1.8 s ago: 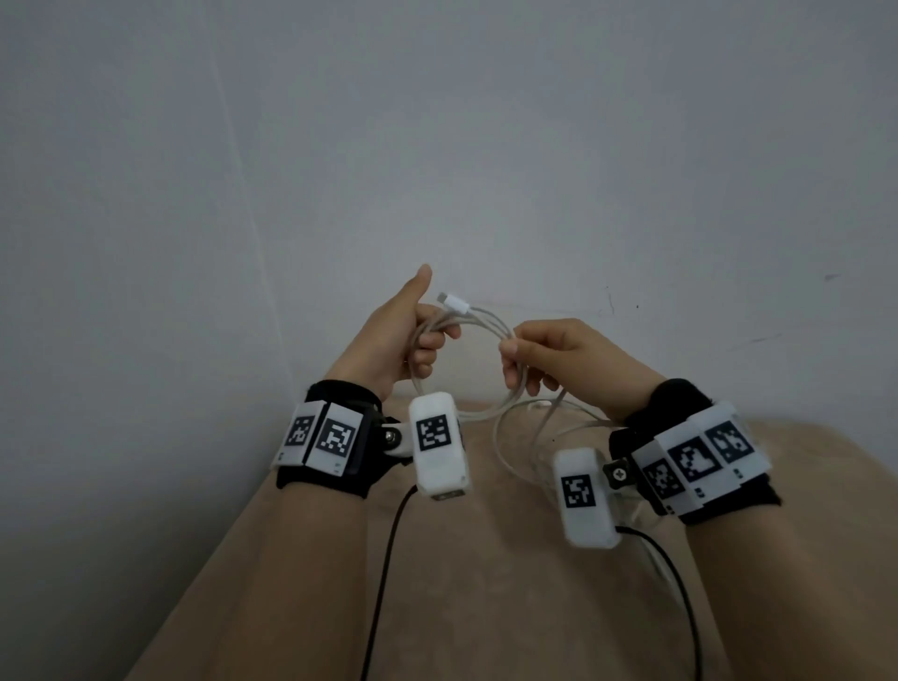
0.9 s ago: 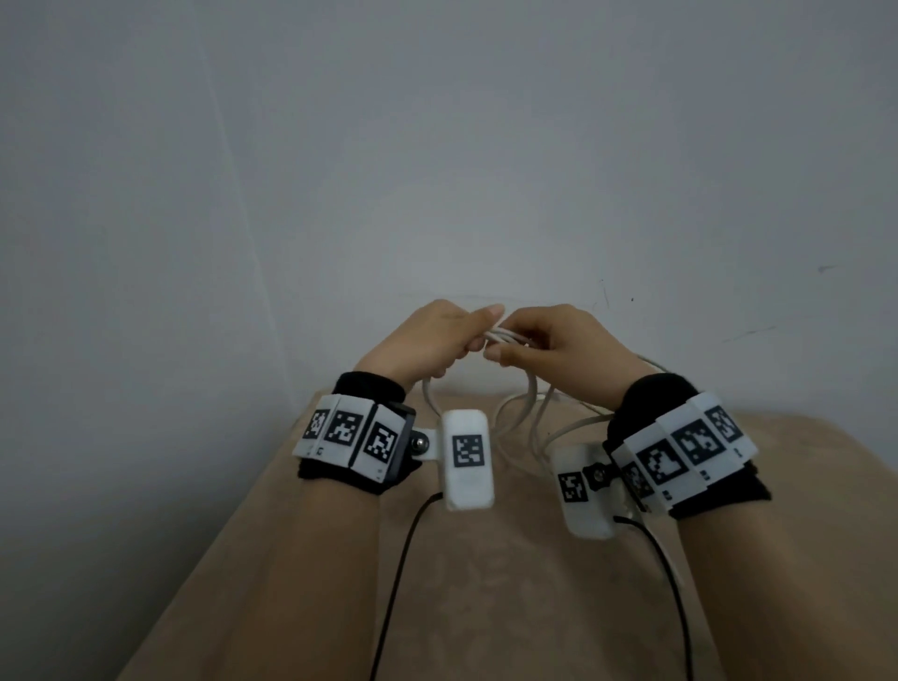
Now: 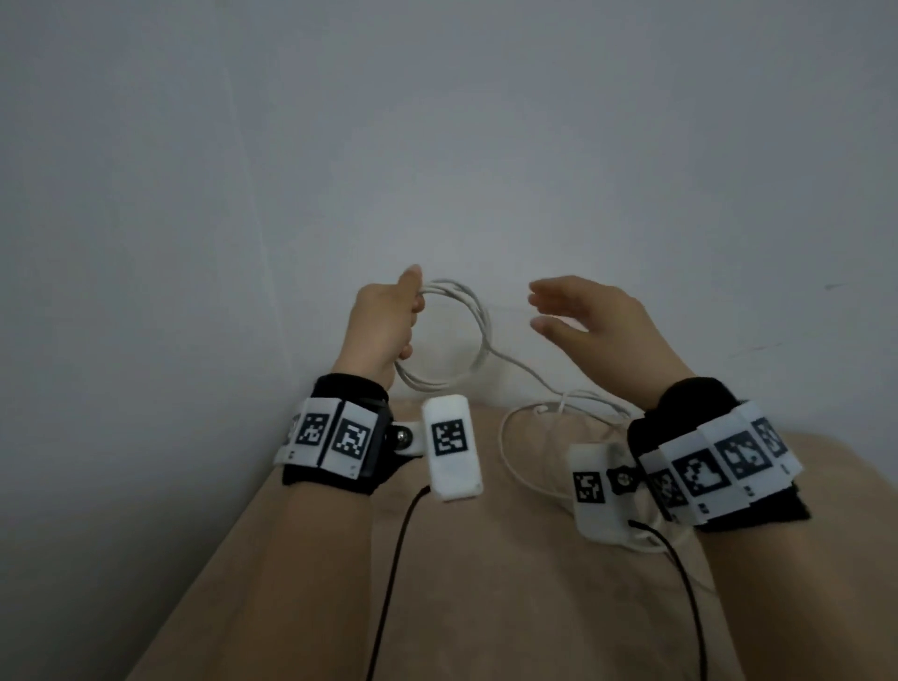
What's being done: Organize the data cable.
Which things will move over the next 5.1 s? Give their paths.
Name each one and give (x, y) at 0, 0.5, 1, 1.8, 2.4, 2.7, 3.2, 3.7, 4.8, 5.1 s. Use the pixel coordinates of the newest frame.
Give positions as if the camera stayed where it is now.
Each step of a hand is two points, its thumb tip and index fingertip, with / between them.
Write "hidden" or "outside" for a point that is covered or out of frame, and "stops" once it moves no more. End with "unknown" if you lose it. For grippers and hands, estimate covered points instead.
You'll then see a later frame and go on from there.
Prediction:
white data cable: (487, 351) (500, 346) (509, 345) (503, 340) (511, 350) (506, 388) (511, 400) (475, 361) (504, 351) (500, 351)
left hand: (416, 266)/(416, 304) (424, 266)/(410, 303) (422, 264)/(412, 298) (419, 267)/(411, 298) (438, 297)/(451, 318) (458, 280)/(480, 316) (517, 301)/(489, 347) (416, 268)/(391, 302) (393, 245)/(358, 287) (366, 245)/(335, 286)
right hand: (531, 317)/(528, 282) (533, 303)/(530, 308) (531, 304)/(512, 309) (527, 297)/(511, 312) (534, 305)/(525, 314) (502, 332)/(493, 353) (502, 329)/(489, 353) (521, 372)/(515, 371) (616, 322)/(605, 315) (608, 324)/(604, 325)

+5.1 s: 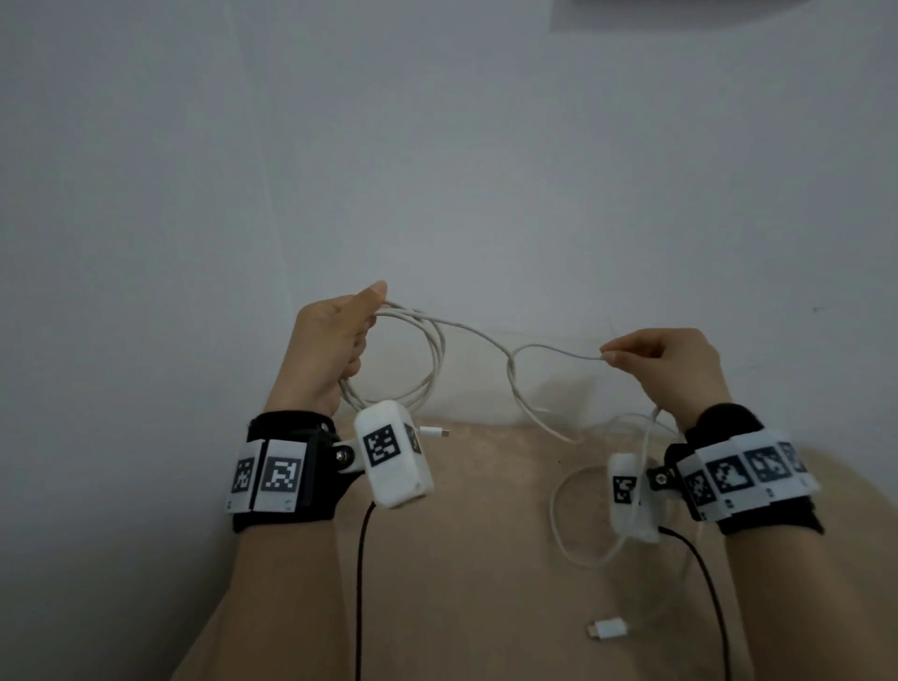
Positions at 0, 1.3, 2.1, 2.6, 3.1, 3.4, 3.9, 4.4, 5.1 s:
white data cable: (505, 376) (500, 386) (488, 366) (480, 366) (472, 355) (474, 353) (485, 372) (494, 382) (501, 366)
left hand: (382, 282)/(355, 321) (432, 280)/(400, 316) (370, 287)/(357, 319) (393, 280)/(374, 314) (375, 258)/(357, 294) (366, 256)/(344, 298) (394, 284)/(382, 315) (444, 274)/(415, 310) (426, 260)/(400, 305)
right hand: (607, 348)/(603, 350) (504, 442)/(502, 441) (530, 418)/(519, 376) (530, 380)/(517, 376) (548, 393)/(529, 386) (538, 410)/(542, 392) (533, 366)/(559, 385) (485, 371)/(490, 321) (519, 347)/(509, 334)

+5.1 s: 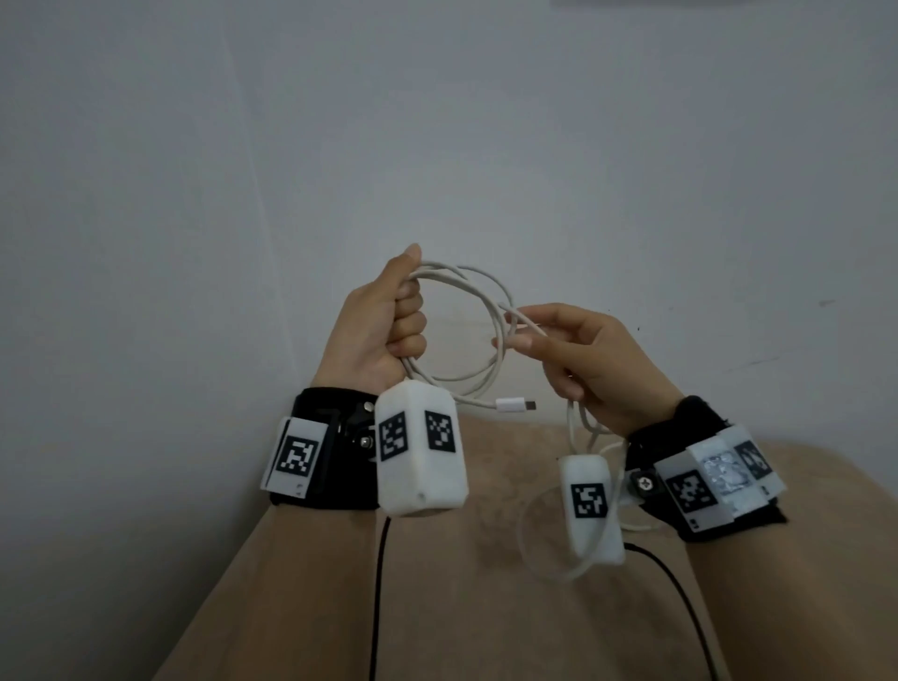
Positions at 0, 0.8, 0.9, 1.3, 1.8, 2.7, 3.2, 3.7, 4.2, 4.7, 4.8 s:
white data cable: (498, 358) (508, 369) (508, 369) (506, 364) (497, 353) (483, 342) (486, 335) (497, 351) (495, 356) (492, 351) (495, 348)
left hand: (420, 246)/(392, 293) (419, 274)/(407, 320) (418, 275)/(406, 319) (415, 271)/(409, 315) (388, 261)/(390, 308) (369, 260)/(379, 308) (386, 272)/(392, 315) (419, 279)/(417, 317) (412, 284)/(414, 321) (408, 271)/(406, 315) (413, 266)/(411, 311)
right hand: (517, 338)/(506, 325) (517, 377)/(483, 315) (515, 381)/(488, 312) (505, 349)/(490, 313) (516, 332)/(510, 300) (506, 328)/(487, 337) (493, 350)/(474, 333) (500, 365)/(478, 330) (489, 341)/(505, 324) (529, 308)/(540, 311) (536, 304)/(549, 296)

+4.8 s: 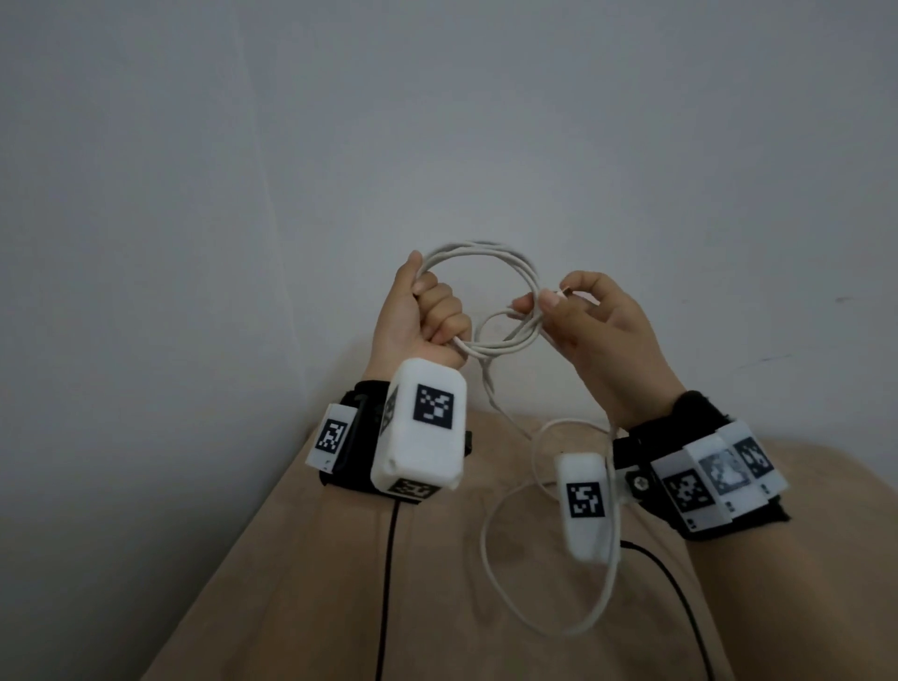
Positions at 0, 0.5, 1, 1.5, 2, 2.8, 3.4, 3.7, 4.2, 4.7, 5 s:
white data cable: (505, 337) (513, 386) (523, 399) (514, 367) (513, 362) (489, 355) (489, 335) (485, 338) (483, 336) (489, 340) (476, 327)
left hand: (423, 251)/(420, 296) (448, 291)/(457, 329) (517, 309)/(494, 337) (447, 257)/(416, 301) (440, 254)/(402, 297) (398, 249)/(378, 298) (389, 251)/(370, 300) (382, 252)/(365, 308) (385, 252)/(366, 308) (393, 249)/(371, 302) (373, 233)/(350, 288)
right hand: (548, 292)/(563, 285) (531, 329)/(525, 318) (526, 326)/(521, 320) (571, 327)/(551, 323) (634, 367)/(614, 366) (549, 307)/(560, 389) (562, 339)/(546, 330) (567, 352)/(563, 358) (583, 296)/(611, 341) (558, 350)/(556, 322) (627, 282)/(625, 277)

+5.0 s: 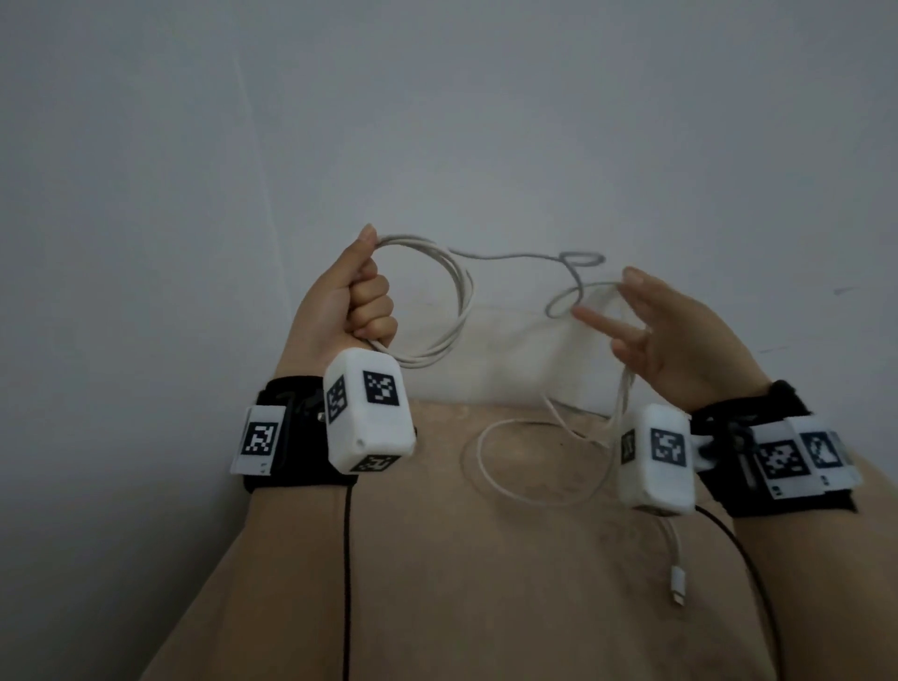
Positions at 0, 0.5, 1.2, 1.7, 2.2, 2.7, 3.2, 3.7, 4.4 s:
white data cable: (474, 320) (492, 347) (495, 345) (493, 345) (517, 376) (522, 349) (529, 353) (525, 395) (537, 424)
left hand: (371, 226)/(348, 282) (368, 237)/(343, 289) (409, 251)/(380, 292) (335, 251)/(320, 304) (397, 253)/(363, 291) (451, 235)/(415, 282) (464, 242)/(443, 295) (457, 241)/(493, 314) (562, 276)/(530, 364)
right hand: (626, 274)/(624, 269) (625, 354)/(613, 357) (549, 312)/(568, 312) (626, 301)/(600, 297) (656, 337)/(644, 338) (519, 307)/(500, 319) (578, 263)/(542, 289) (537, 294)/(528, 339) (531, 335)/(538, 375)

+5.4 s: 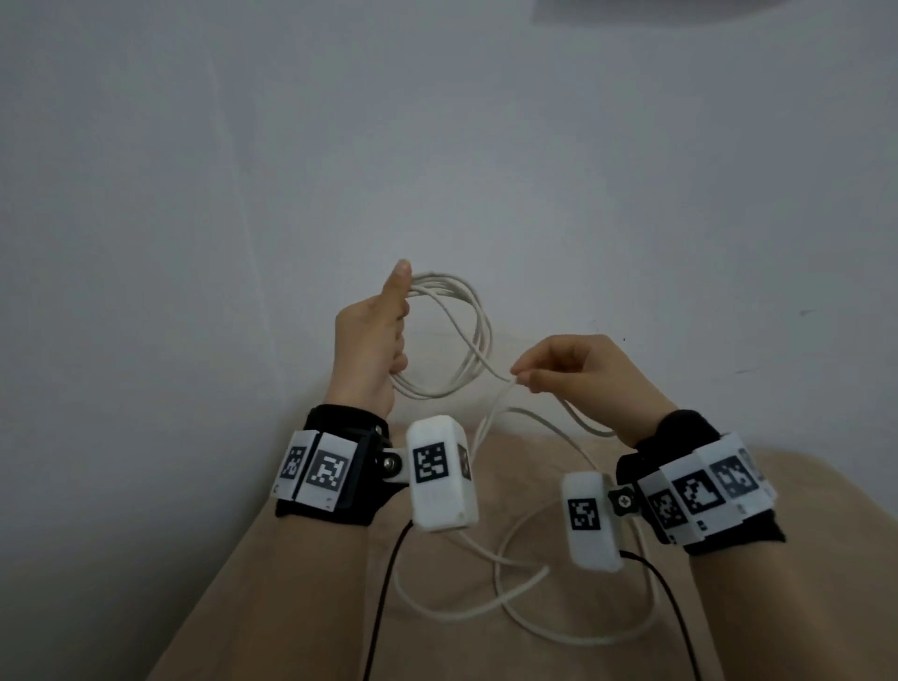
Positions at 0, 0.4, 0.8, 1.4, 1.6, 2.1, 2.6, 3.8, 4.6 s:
white data cable: (484, 379) (465, 385) (468, 378) (498, 374) (492, 372) (485, 369) (499, 363) (508, 377) (502, 420)
left hand: (407, 260)/(398, 313) (409, 261)/(404, 310) (422, 258)/(405, 319) (428, 256)/(405, 309) (414, 254)/(398, 309) (406, 256)/(396, 309) (413, 246)/(395, 294) (408, 271)/(418, 310) (453, 292)/(466, 359)
right hand: (521, 377)/(516, 373) (476, 393)/(483, 396) (476, 375)/(485, 390) (521, 314)/(496, 313) (513, 318)/(479, 336) (455, 383)/(474, 330) (554, 350)/(515, 310) (538, 315)/(496, 314) (506, 344)/(488, 364)

